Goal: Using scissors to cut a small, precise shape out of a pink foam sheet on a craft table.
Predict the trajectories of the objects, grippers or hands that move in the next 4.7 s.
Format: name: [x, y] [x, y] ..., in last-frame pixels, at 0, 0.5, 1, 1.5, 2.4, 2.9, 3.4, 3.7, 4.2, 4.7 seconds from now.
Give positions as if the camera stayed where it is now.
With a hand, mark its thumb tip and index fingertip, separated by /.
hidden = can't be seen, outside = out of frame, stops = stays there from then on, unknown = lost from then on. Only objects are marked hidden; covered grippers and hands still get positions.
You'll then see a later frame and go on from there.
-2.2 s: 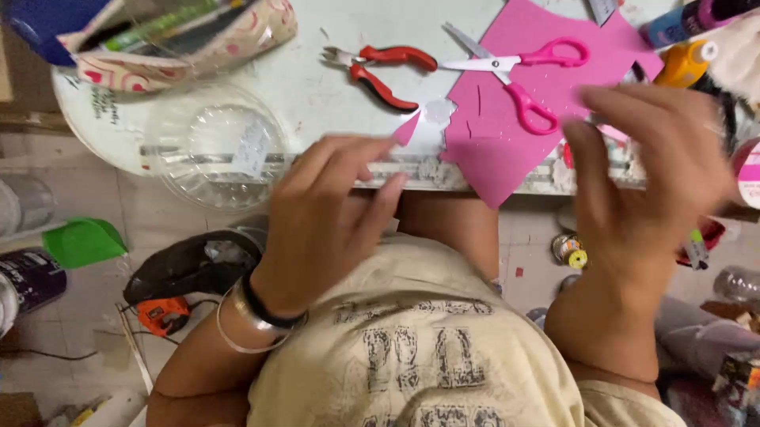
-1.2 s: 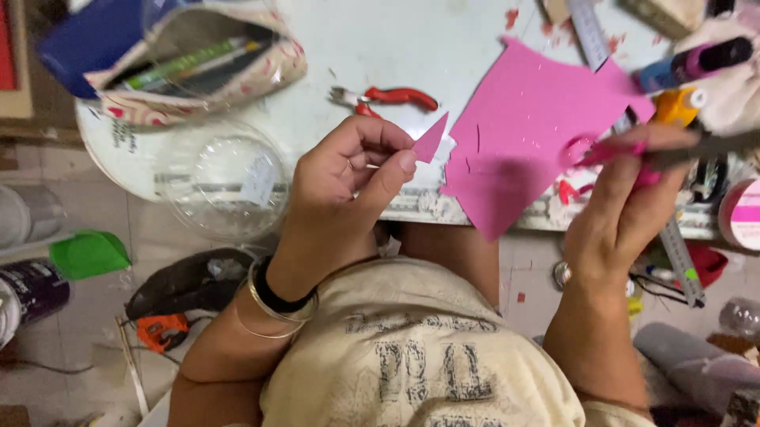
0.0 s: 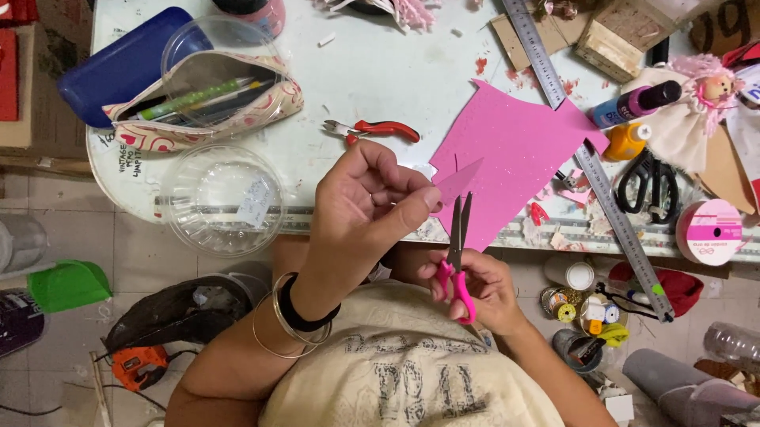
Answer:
small triangular pink foam piece: [457, 181] [471, 192] [475, 186] [476, 186] [477, 185] [468, 184] [438, 175] [429, 183] [428, 194] [444, 199]
left hand: [431, 197]/[397, 185] [444, 205]/[411, 194] [449, 204]/[410, 195] [452, 205]/[413, 197] [450, 203]/[412, 197] [447, 200]/[408, 195] [419, 187]/[413, 178] [412, 184]/[419, 173] [416, 187]/[430, 161] [432, 197]/[424, 205]
right hand: [452, 314]/[438, 261] [458, 313]/[438, 255] [448, 308]/[434, 255] [443, 308]/[430, 255] [439, 307]/[430, 255] [434, 299]/[427, 257] [451, 319]/[432, 268] [459, 322]/[438, 273] [454, 315]/[441, 270] [449, 307]/[437, 263]

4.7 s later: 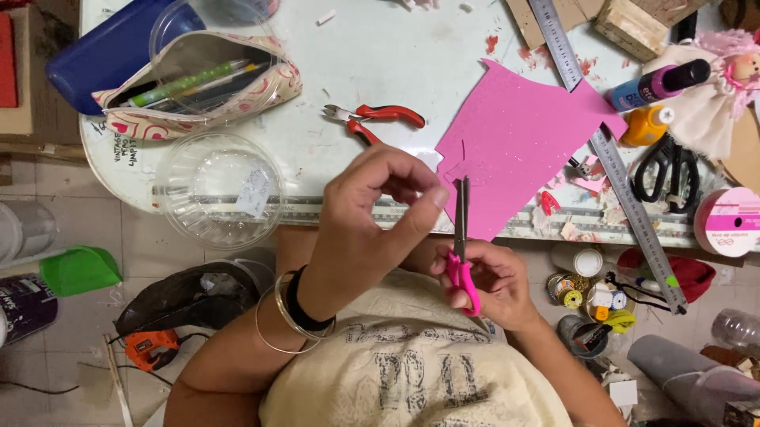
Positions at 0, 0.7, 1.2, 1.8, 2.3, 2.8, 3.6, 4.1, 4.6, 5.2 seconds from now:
pink-handled scissors: [460, 251] [456, 254] [459, 255] [462, 260] [463, 260] [466, 264] [464, 262] [462, 264] [465, 262] [472, 265]
left hand: [439, 190]/[430, 198] [441, 190]/[434, 198] [442, 193]/[435, 201] [438, 197]/[431, 205] [439, 200]/[432, 211] [440, 203]/[434, 214] [440, 203]/[431, 218] [437, 208]/[431, 221] [441, 205]/[436, 212] [439, 204]/[436, 201]
right hand: [455, 301]/[443, 255] [455, 307]/[439, 261] [462, 311]/[441, 264] [475, 314]/[443, 268] [477, 315]/[445, 268] [470, 311]/[447, 273] [470, 316]/[447, 270] [460, 317]/[450, 284] [461, 309]/[455, 265] [476, 318]/[468, 267]

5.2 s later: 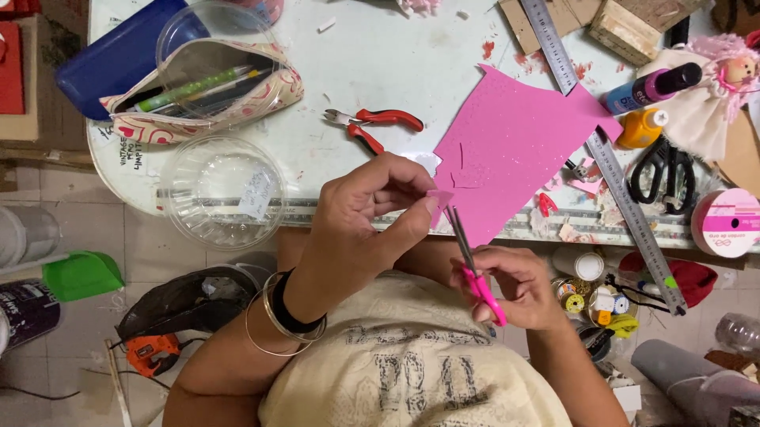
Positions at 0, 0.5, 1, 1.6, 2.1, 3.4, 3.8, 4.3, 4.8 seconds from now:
small triangular pink foam piece: [439, 204] [446, 209] [445, 216] [445, 220] [445, 222] [429, 204] stops
left hand: [435, 203]/[432, 200] [443, 208]/[439, 214] [443, 212]/[442, 219] [441, 213]/[438, 221] [442, 221]/[441, 229] [448, 211]/[460, 185] [444, 215]/[439, 181] [444, 217]/[435, 194] [440, 220]/[438, 200]
right hand: [474, 317]/[466, 267] [473, 320]/[458, 274] [477, 318]/[457, 278] [476, 317]/[456, 272] [473, 320]/[459, 274] [479, 320]/[462, 274] [469, 320]/[456, 275] stops

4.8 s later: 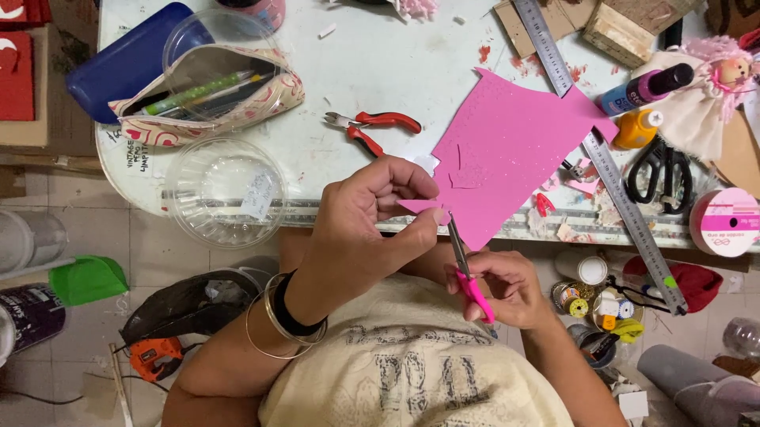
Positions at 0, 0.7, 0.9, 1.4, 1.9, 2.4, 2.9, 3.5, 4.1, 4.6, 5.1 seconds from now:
small triangular pink foam piece: [423, 206] [431, 193] [433, 198] [422, 194] [423, 186] [432, 190] [433, 194] [436, 201] stops
left hand: [435, 216]/[433, 197] [446, 208]/[443, 200] [447, 209]/[447, 205] [441, 210]/[429, 200] [438, 200]/[435, 195] [434, 204]/[444, 200] [438, 206]/[443, 206] [440, 209]/[435, 226] [441, 213]/[437, 229] stops

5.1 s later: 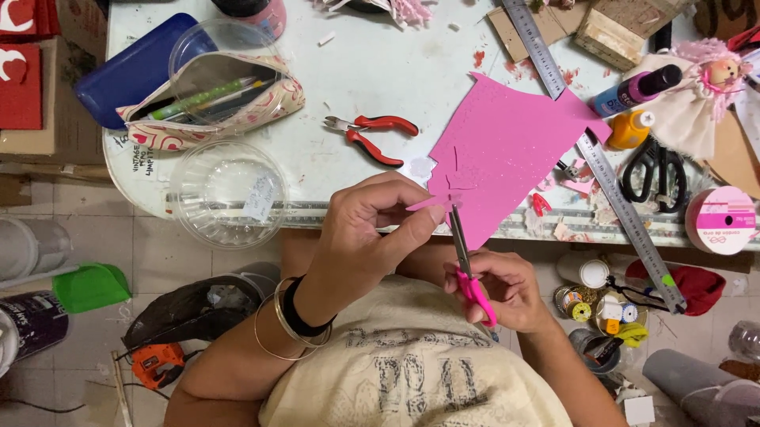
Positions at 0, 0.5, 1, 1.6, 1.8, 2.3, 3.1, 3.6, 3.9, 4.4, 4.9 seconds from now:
pink-handled scissors: [465, 268] [464, 268] [463, 269] [475, 274] [472, 274] [465, 264] [476, 236] [512, 213] [504, 249] [481, 279] [484, 279]
small triangular pink foam piece: [433, 203] [433, 203] [431, 204] [408, 199] [410, 199] [423, 212] [442, 223] [459, 202] [449, 202] [448, 216] [449, 223]
left hand: [437, 211]/[434, 227] [438, 212]/[436, 225] [437, 213]/[438, 225] [431, 211]/[421, 209] [433, 209]/[420, 208] [437, 221]/[436, 223] [424, 228]/[433, 224] [442, 214]/[438, 214] [429, 209]/[431, 210] [427, 221]/[420, 232] [420, 234]/[423, 240]
right hand: [470, 322]/[452, 272] [467, 319]/[452, 276] [461, 318]/[451, 279] [481, 327]/[461, 275] [471, 328]/[457, 275] [463, 315]/[461, 259] [472, 297]/[468, 229] [515, 285]/[501, 225] [485, 311]/[476, 250] [497, 330]/[476, 277] [510, 309]/[482, 279]

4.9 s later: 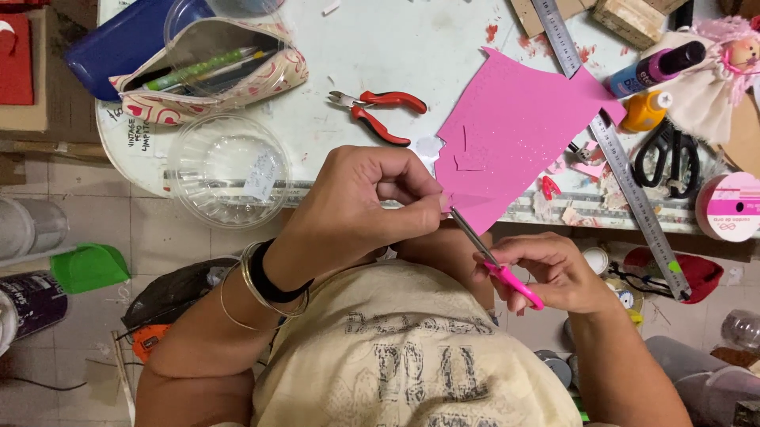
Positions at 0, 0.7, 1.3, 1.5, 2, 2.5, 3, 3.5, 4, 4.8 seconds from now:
pink-handled scissors: [492, 261] [491, 259] [491, 258] [489, 255] [507, 237] [527, 207] [539, 236] [550, 168] [544, 171] [498, 224]
small triangular pink foam piece: [461, 200] [464, 201] [464, 201] [463, 197] [464, 177] [461, 186] [453, 185] [459, 211] [450, 207] [429, 202]
left hand: [430, 212]/[433, 218] [441, 209]/[438, 216] [441, 206]/[436, 217] [446, 202]/[438, 213] [442, 184]/[439, 190] [441, 197]/[439, 194] [435, 193]/[431, 194] [441, 222]/[445, 218] [436, 217]/[440, 219] [403, 217]/[413, 216]
right hand: [517, 291]/[489, 261] [513, 293]/[488, 260] [509, 296]/[487, 258] [500, 301]/[489, 255] [495, 290]/[495, 234] [493, 267]/[507, 214] [525, 294]/[527, 242] [476, 215]/[534, 170] [466, 204]/[520, 160] [492, 281]/[493, 232]

